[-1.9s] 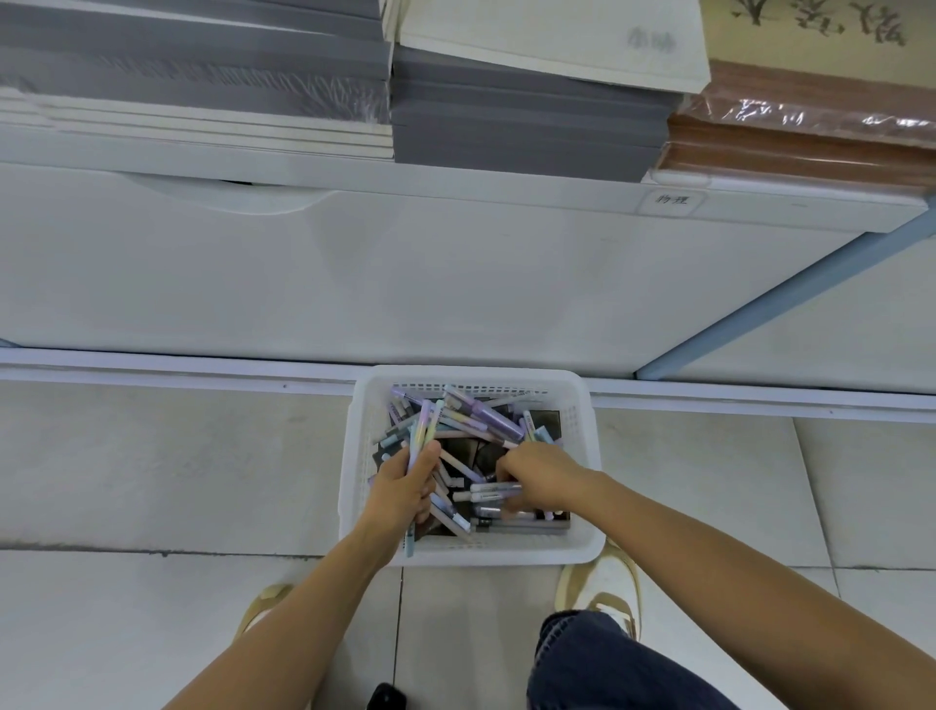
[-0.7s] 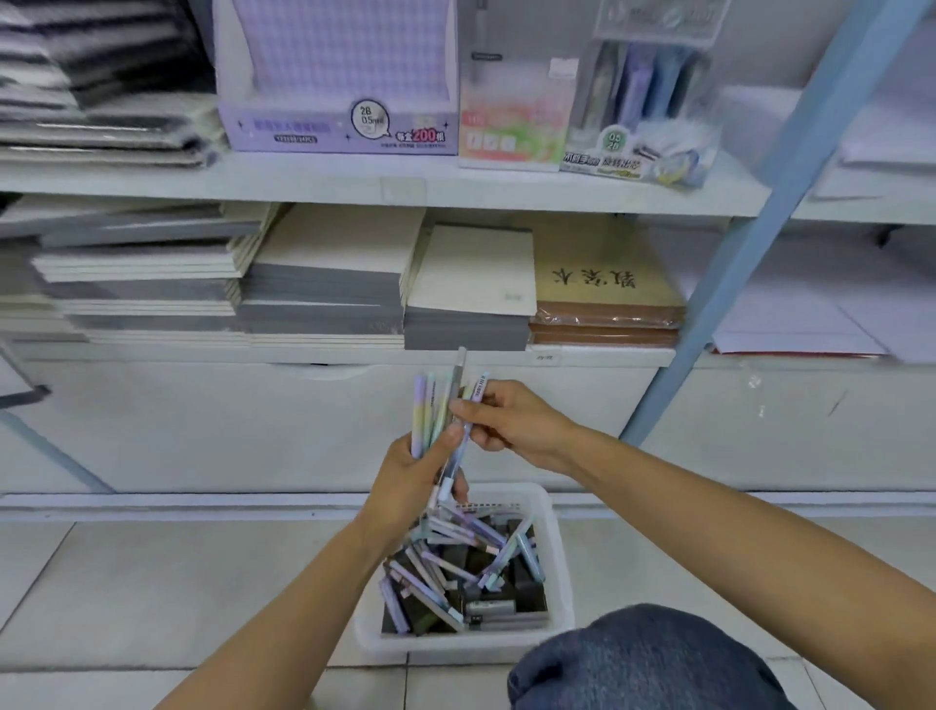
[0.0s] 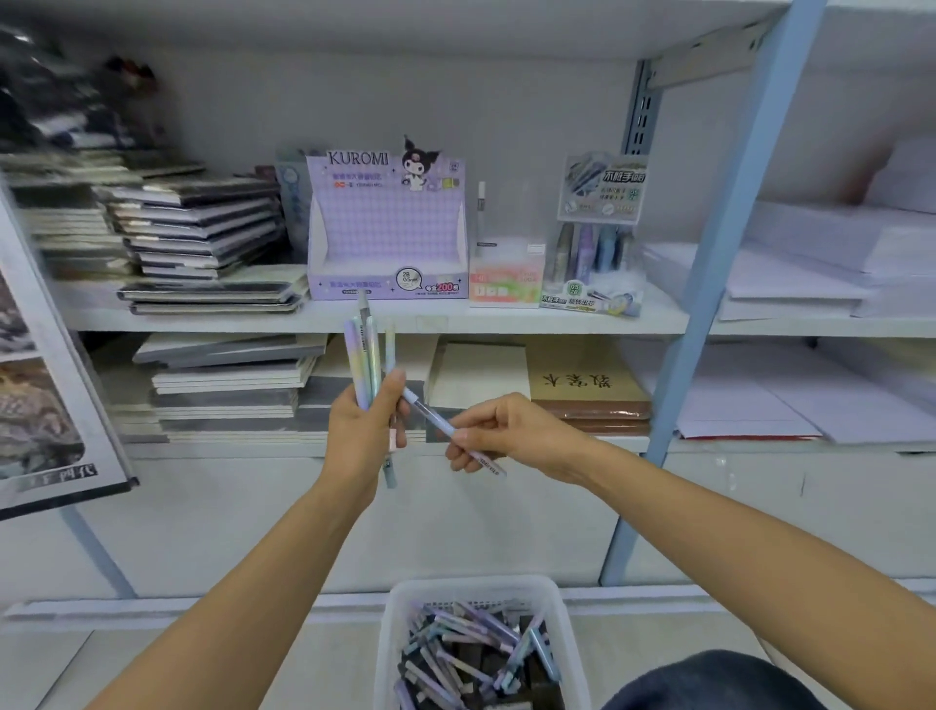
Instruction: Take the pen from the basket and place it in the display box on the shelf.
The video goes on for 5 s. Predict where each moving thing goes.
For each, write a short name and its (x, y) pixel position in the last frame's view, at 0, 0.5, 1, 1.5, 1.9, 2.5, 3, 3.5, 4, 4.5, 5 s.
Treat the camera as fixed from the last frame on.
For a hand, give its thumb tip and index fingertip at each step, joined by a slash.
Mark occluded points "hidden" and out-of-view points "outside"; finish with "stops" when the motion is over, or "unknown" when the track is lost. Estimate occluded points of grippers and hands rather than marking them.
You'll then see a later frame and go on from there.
bunch of pastel pens: (367, 369) (433, 319) (428, 206) (430, 189) (432, 197) (439, 197) (437, 206) (435, 206) (434, 210) (436, 197) (385, 162)
light blue pen: (450, 430) (476, 265) (514, 163) (496, 193) (494, 200) (492, 215) stops
gray-brown pen: (367, 334) (449, 280) (437, 169) (438, 161) (441, 170) (455, 171) (489, 153) (507, 208) stops
pale pink pen: hidden hidden hidden hidden hidden (454, 222) (457, 224) (451, 228) (453, 228) (463, 212) (441, 168)
left hand: (398, 368)/(405, 395) (460, 314)/(467, 320) (450, 205)/(457, 215) (449, 188)/(462, 201) (449, 199)/(460, 211) (460, 199)/(470, 213) (459, 209)/(468, 227) (452, 217)/(469, 224) (458, 218)/(469, 223) (464, 208)/(472, 212) (435, 170)/(433, 180)
right hand: (453, 435)/(442, 432) (474, 294)/(461, 289) (544, 138)/(545, 134) (508, 177)/(507, 172) (502, 183)/(503, 170) (501, 180)/(496, 175) (524, 108)/(514, 111) (517, 169)/(512, 175) (508, 183)/(514, 176) (487, 154)/(479, 144) (495, 176)/(489, 171)

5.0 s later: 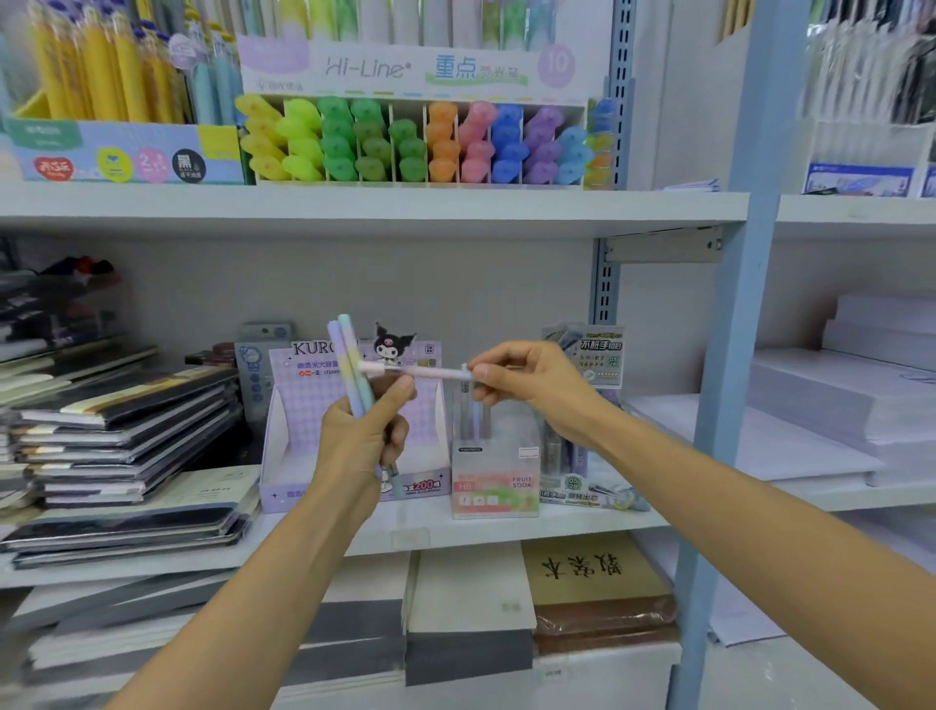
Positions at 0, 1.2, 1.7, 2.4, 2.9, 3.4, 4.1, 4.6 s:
bunch of pastel pens: (354, 373) (415, 396) (420, 394) (436, 396) (366, 394) (357, 378) (414, 396) (426, 396)
pale pink pen: (417, 370) (509, 390) (505, 399) (501, 402) stops
teal blue pen: hidden (423, 447) (433, 432) (446, 449) (450, 370) (439, 416) (516, 381) (515, 397)
left hand: (411, 380)/(409, 384) (437, 400)/(452, 417) (438, 392)/(464, 405) (457, 395)/(483, 417) (413, 395)/(420, 404) (413, 384)/(409, 385) (426, 396)/(444, 413) (438, 398)/(458, 412)
right hand: (476, 375)/(469, 368) (514, 355)/(514, 351) (506, 360)/(509, 355) (460, 376)/(448, 378) (505, 348)/(501, 344) (456, 385)/(442, 387) (532, 335)/(531, 336) (517, 358)/(522, 349)

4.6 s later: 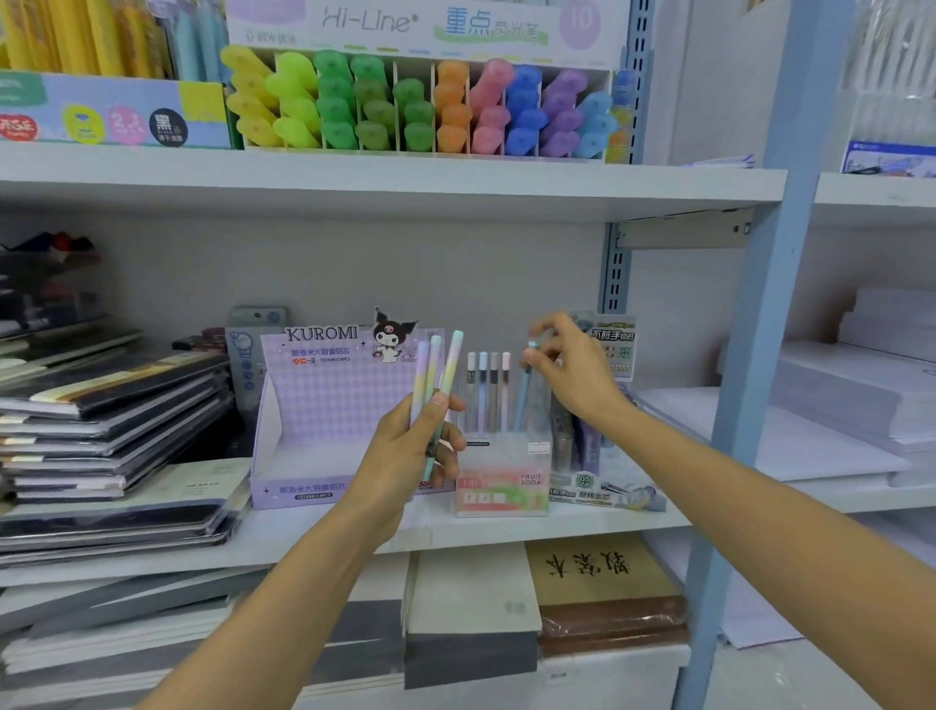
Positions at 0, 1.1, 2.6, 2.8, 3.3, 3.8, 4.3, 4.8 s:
bunch of pastel pens: (430, 388) (335, 376) (405, 394) (408, 395) (421, 396) hidden hidden hidden
teal blue pen: (524, 389) (517, 408) stops
mint-yellow gradient pen: (446, 384) (420, 367) (474, 389) (469, 394) stops
mint-yellow gradient pen: hidden hidden (422, 386) (426, 388) (439, 390) (420, 378) (483, 422) (498, 382)
purple-yellow gradient pen: hidden hidden (390, 394) (393, 395) (405, 397) (346, 380) (414, 375) (414, 378)
left hand: (443, 390)/(464, 405) (399, 372)/(399, 385) (409, 391)/(435, 400) (413, 394)/(439, 403) (427, 393)/(450, 405) (416, 383)/(411, 386) (465, 392)/(460, 395) (418, 383)/(446, 392)
right hand: (526, 348)/(531, 338) (491, 361)/(486, 354) (481, 354)/(482, 342) (473, 359)/(476, 352) (487, 337)/(489, 308) (486, 370)/(479, 365) (451, 361)/(444, 365) (510, 346)/(510, 348)

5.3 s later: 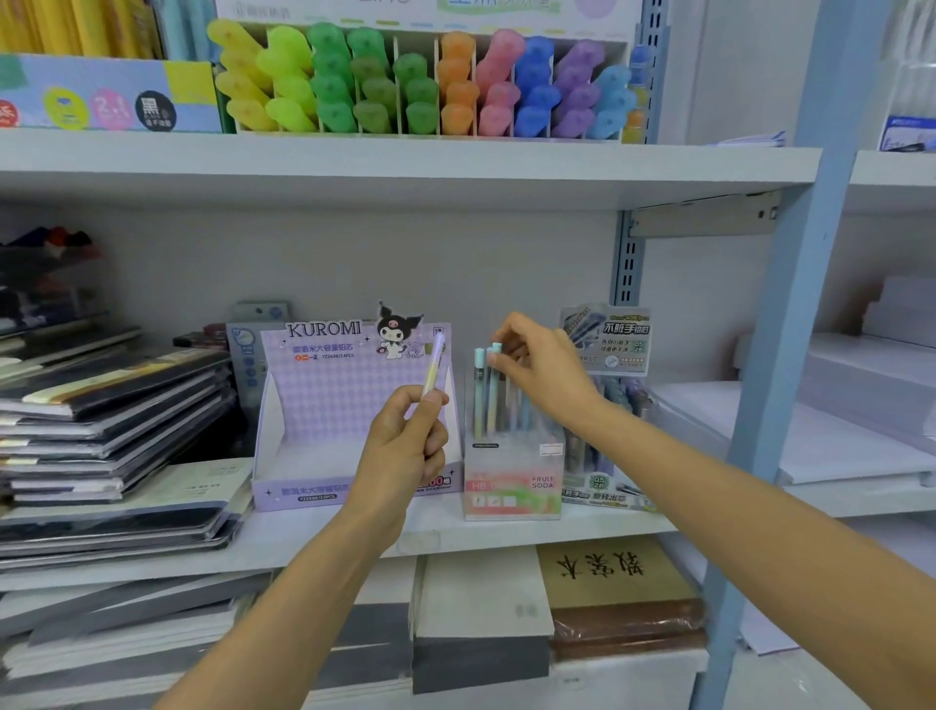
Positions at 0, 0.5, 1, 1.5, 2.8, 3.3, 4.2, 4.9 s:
purple-yellow gradient pen: (430, 384) (447, 390) (437, 363) (493, 402) (502, 398) stops
left hand: (434, 393)/(446, 404) (449, 397)/(467, 406) (414, 370)/(422, 364) (485, 374)/(500, 359) (476, 486)/(484, 426) (448, 579)/(459, 549) outside outside
right hand: (489, 354)/(496, 347) (479, 334)/(466, 319) (509, 351)/(506, 344) (480, 340)/(467, 339) (504, 369)/(496, 350) (485, 483)/(466, 476) outside outside

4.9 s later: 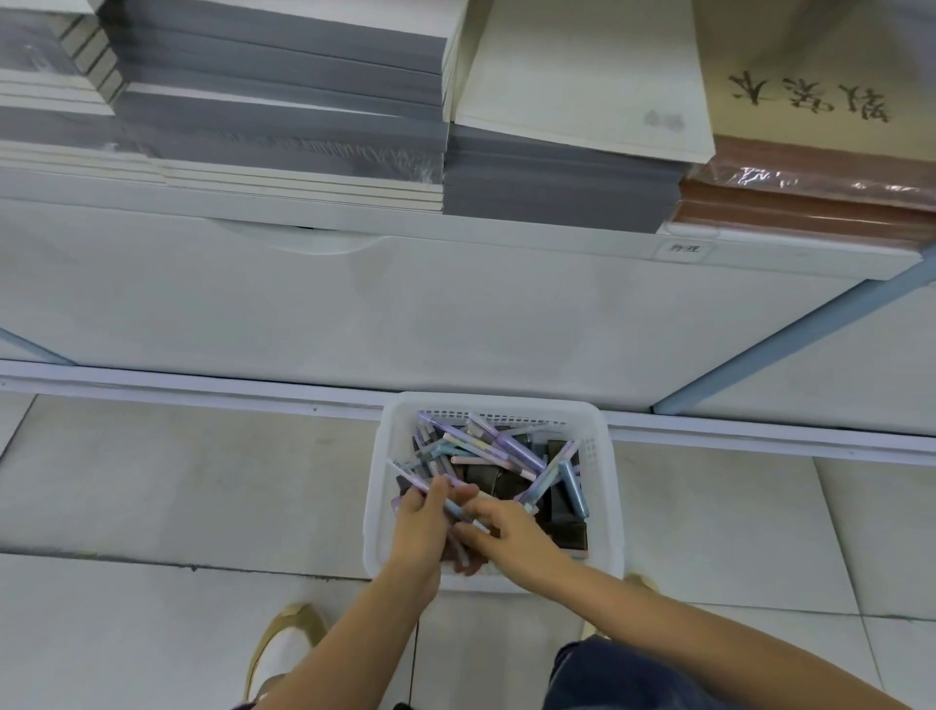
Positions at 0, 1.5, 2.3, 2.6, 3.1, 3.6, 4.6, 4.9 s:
bunch of blue, pink and gray pens: (443, 508) (474, 475) (427, 430) (444, 374) (522, 29) hidden hidden hidden
purple-yellow gradient pen: hidden (473, 391) (491, 433) (507, 411) outside hidden hidden hidden
left hand: (439, 478)/(462, 489) (463, 452)/(490, 451) (466, 417)/(464, 430) (501, 374)/(496, 388) outside unknown
right hand: (454, 520)/(446, 524) (474, 416)/(461, 421) (494, 438)/(493, 468) (525, 361)/(504, 358) unknown

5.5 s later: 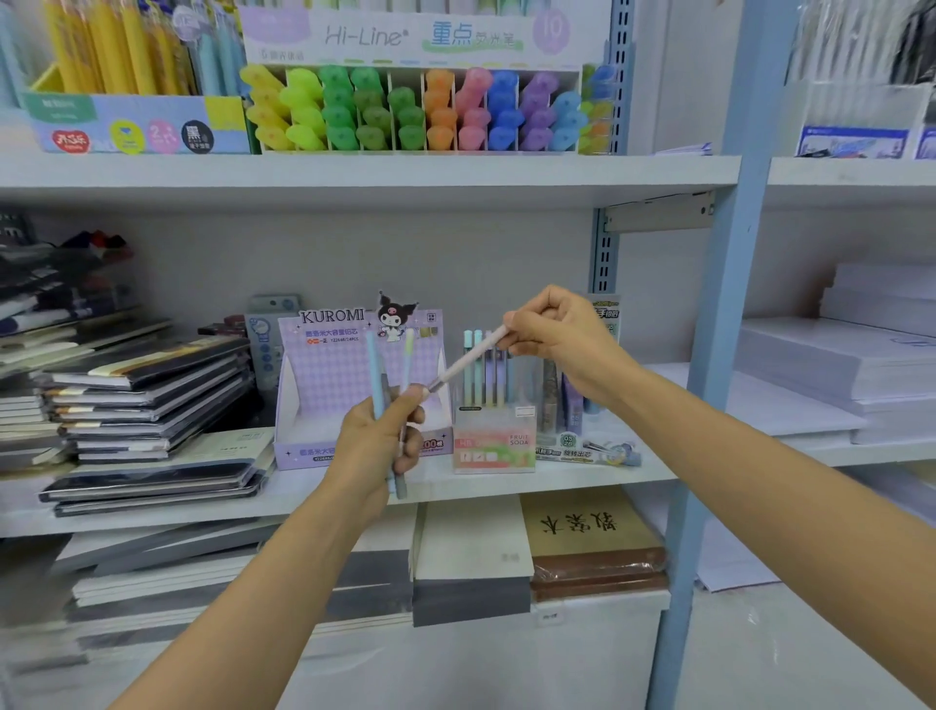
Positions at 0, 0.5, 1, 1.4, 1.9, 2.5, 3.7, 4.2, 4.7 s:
bunch of blue, pink and gray pens: (390, 407) (367, 393) (437, 389) (422, 390) (427, 391) (427, 397) (383, 377) (391, 380) (389, 389)
pale pink pen: (467, 360) (433, 371) (484, 418) (524, 321) (518, 361) (514, 369) (508, 377) stops
pink-green gradient pen: hidden hidden hidden hidden (453, 365) (453, 372) (456, 393) (497, 330) (477, 365)
left hand: (421, 388)/(422, 399) (409, 370)/(414, 373) (473, 381)/(475, 396) (434, 361)/(449, 390) (450, 371)/(453, 388) (454, 383)/(451, 400) (437, 359)/(437, 368) (407, 380)/(425, 373) (405, 368)/(428, 384)
right hand: (505, 321)/(519, 315) (478, 405)/(463, 394) (458, 354)/(450, 358) (550, 276)/(547, 280) (524, 324)/(522, 328) (515, 332)/(517, 326) (478, 333)/(463, 337) (524, 277)/(518, 282) (482, 329)/(479, 337)

